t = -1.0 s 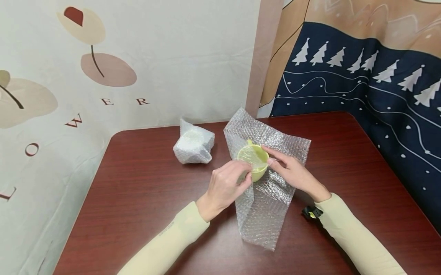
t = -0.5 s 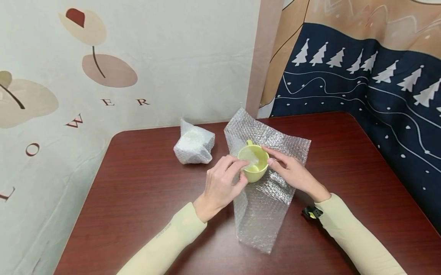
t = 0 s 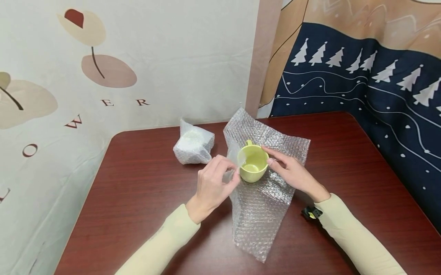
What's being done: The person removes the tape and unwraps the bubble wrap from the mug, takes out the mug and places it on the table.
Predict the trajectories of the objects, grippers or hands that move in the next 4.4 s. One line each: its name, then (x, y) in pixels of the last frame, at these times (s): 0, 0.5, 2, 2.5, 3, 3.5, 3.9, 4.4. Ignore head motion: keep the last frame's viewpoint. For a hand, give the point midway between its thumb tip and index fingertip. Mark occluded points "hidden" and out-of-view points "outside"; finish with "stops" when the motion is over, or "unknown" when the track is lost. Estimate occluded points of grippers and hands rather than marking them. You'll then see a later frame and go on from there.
clear bubble wrap sheet: (263, 187) (259, 187) (253, 187) (253, 187) (253, 187) (254, 186) stops
left hand: (229, 169) (215, 166) (201, 176) (236, 196) (233, 201) (237, 200) (241, 199) (241, 199)

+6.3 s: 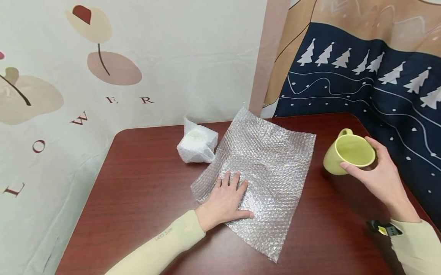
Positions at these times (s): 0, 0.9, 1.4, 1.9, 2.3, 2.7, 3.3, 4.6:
yellow-green mug: (349, 154) (355, 159) (354, 161) (348, 170) stops
clear bubble wrap sheet: (259, 178) (259, 178) (259, 178) (259, 178) (257, 177) (258, 178) (265, 178) (272, 179)
left hand: (245, 198) (245, 198) (245, 197) (243, 198) (241, 198) (240, 201) (240, 213) (224, 193)
right hand: (351, 150) (358, 155) (359, 156) (346, 159) (271, 182) (263, 188) (277, 187) (279, 169)

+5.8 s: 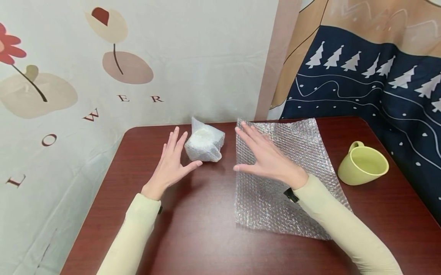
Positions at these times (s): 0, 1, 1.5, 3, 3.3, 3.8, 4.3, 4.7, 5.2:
bubble-wrapped mug with white interior: (205, 143) (205, 144) (206, 147) (205, 152) stops
left hand: (187, 148) (188, 142) (190, 150) (196, 157) stops
right hand: (230, 147) (208, 146) (210, 148) (205, 162) (204, 164) (203, 165) (204, 167) (203, 167) (200, 160)

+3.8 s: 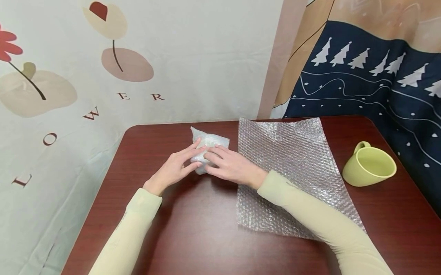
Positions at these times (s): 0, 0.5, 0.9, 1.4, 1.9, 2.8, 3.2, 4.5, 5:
left hand: (197, 157) (197, 157) (197, 157) (197, 157) (197, 158) (197, 155) (196, 155) (190, 149) (195, 159)
right hand: (204, 165) (206, 168) (204, 168) (202, 160) (203, 157) (201, 152) (206, 151) (209, 146) (212, 142)

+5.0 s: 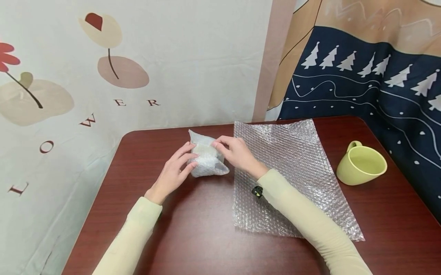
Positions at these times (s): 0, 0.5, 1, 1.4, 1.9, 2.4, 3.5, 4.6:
right hand: (207, 145) (213, 130) (219, 120) (219, 119) (221, 118) (211, 133) (207, 158) (207, 176)

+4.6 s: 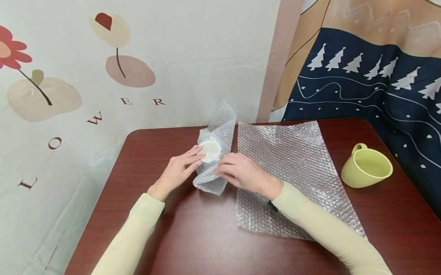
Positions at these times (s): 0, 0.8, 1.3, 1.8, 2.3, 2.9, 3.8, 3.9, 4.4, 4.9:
left hand: (197, 159) (197, 160) (197, 160) (197, 159) (195, 147) (196, 149) stops
right hand: (212, 175) (211, 195) (203, 158) (207, 157) (207, 157) (211, 154) (215, 151) (216, 151) (226, 137) (241, 147)

